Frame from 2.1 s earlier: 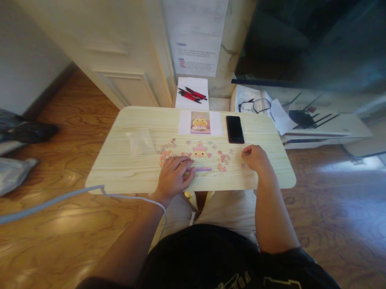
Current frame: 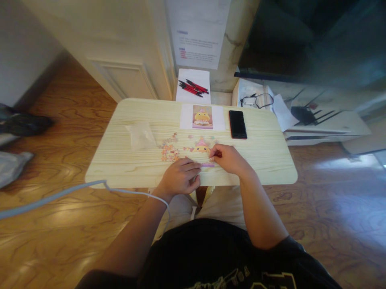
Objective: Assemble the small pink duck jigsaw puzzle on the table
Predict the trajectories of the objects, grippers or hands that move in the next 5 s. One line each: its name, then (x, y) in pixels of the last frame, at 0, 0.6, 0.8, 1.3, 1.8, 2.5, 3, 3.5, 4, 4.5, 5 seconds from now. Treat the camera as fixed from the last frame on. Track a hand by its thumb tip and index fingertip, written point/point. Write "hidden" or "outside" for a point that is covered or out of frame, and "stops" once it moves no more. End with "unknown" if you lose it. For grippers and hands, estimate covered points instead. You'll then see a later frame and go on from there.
small pale pink puzzle piece: (210, 157) (204, 157) (199, 157) (199, 157) (199, 158) (199, 158) (198, 158) (199, 157) (198, 157) (208, 155) (210, 156)
right hand: (216, 159)/(211, 158) (210, 158)/(205, 157) (205, 158)/(200, 158) (205, 158)/(200, 159) (205, 158)/(200, 159) (206, 158)/(200, 159) (206, 157)/(199, 159) (206, 157)/(199, 159) (205, 159)/(199, 159) (213, 156)/(208, 155) (215, 155)/(210, 155)

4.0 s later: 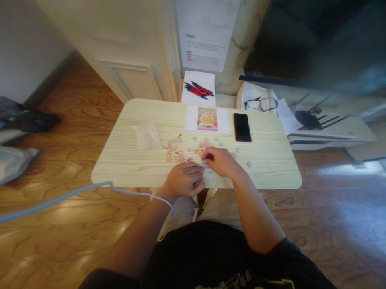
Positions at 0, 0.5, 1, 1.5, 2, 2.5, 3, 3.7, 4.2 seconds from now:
small pale pink puzzle piece: (203, 159) (212, 157) stops
left hand: (202, 181)/(202, 180) (201, 181)/(202, 180) (201, 181)/(202, 180) (201, 180)/(202, 180) (202, 181)/(203, 180) (198, 172)/(200, 173) (192, 163)/(194, 156) (189, 165)/(195, 159) (191, 166)/(197, 162)
right hand: (209, 161)/(204, 161) (217, 158)/(213, 156) stops

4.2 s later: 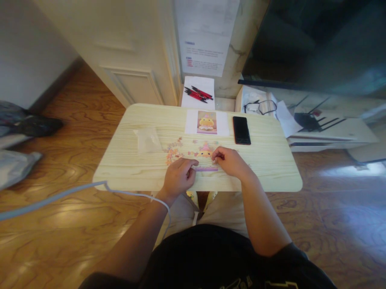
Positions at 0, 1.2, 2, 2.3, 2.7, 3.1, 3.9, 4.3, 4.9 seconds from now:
small pale pink puzzle piece: (212, 159) (215, 157) (205, 162) (205, 161) (210, 159) (207, 160) stops
left hand: (191, 169)/(197, 165) (197, 177)/(200, 179) (198, 178)/(200, 182) (198, 178)/(201, 182) (197, 180)/(200, 182) (198, 182)/(202, 184) stops
right hand: (219, 159)/(213, 160) (217, 162)/(215, 160) (209, 165)/(205, 166) (210, 164)/(207, 165) (213, 160)/(209, 160) (211, 161)/(208, 163) (210, 164)/(207, 167) (209, 164)/(206, 167) (210, 162)/(205, 164)

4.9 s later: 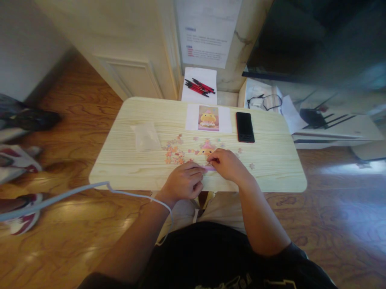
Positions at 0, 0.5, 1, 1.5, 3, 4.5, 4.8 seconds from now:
small pale pink puzzle piece: (207, 161) (207, 160) (209, 158) (223, 153) hidden hidden hidden
left hand: (200, 182)/(202, 183) (200, 182)/(202, 183) (200, 182)/(202, 183) (200, 182)/(205, 181) (193, 174)/(193, 163) (211, 181)/(213, 172) (210, 179)/(211, 175)
right hand: (212, 161)/(207, 163) (212, 162)/(208, 163) (210, 162)/(209, 162) (223, 153)/(223, 153) (236, 167)/(231, 160) (230, 151)/(230, 150) (229, 150)/(227, 149)

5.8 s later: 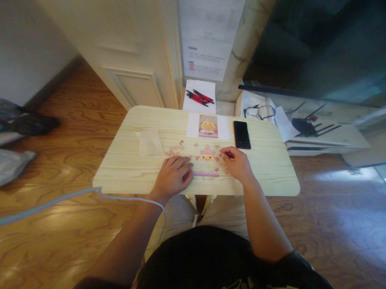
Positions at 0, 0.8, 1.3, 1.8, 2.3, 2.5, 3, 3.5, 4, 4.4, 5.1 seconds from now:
small pink puzzle piece: (221, 152) (215, 152) (201, 149) (189, 149) (182, 156) (181, 159) hidden hidden hidden hidden hidden
left hand: (190, 172)/(194, 167) (190, 171)/(194, 159) (191, 172)/(194, 163) (168, 164)/(171, 158) (176, 167)/(176, 163) (175, 167)/(176, 164) (174, 164)/(175, 163) (176, 168)/(178, 165) (164, 182)/(167, 177) (167, 177)/(168, 170) (167, 168)/(166, 168)
right hand: (223, 154)/(220, 152) (219, 155)/(215, 152) (204, 150)/(200, 149) (192, 151)/(189, 150) (182, 157)/(181, 157) (183, 160)/(183, 160) (186, 163)/(184, 162) (181, 177)/(179, 176) (176, 184)/(176, 184) (176, 180)/(177, 179) (185, 179)/(183, 174)

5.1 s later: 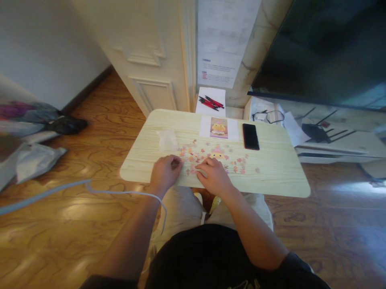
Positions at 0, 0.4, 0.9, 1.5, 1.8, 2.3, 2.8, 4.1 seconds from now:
small pink and yellow puzzle piece: hidden hidden hidden hidden hidden (189, 155) (189, 155) (215, 151)
left hand: (181, 163)/(180, 163) (181, 161)/(180, 157) (181, 158)/(181, 156) (183, 163)/(185, 158) (184, 165)/(188, 160) (180, 158)/(179, 155) (181, 158)/(179, 156) (184, 156)/(183, 154)
right hand: (197, 173)/(196, 169) (200, 172)/(197, 169) (200, 170)/(198, 168) (188, 175)/(188, 162) (188, 170)/(186, 160) (190, 158)/(191, 157) (190, 159)/(190, 157) (217, 151)/(217, 150)

